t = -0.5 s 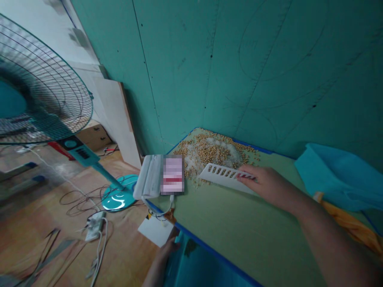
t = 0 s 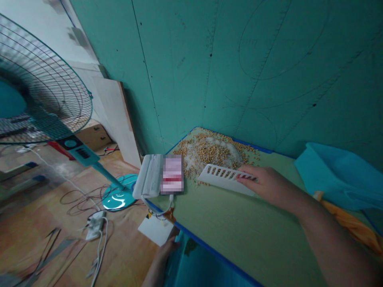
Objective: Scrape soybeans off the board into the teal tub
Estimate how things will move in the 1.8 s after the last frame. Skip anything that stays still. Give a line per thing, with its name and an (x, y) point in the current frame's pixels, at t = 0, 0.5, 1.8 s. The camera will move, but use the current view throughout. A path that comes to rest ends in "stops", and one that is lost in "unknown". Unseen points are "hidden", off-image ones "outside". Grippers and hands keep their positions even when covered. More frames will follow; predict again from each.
teal plastic tub: (202, 270) hidden (198, 262)

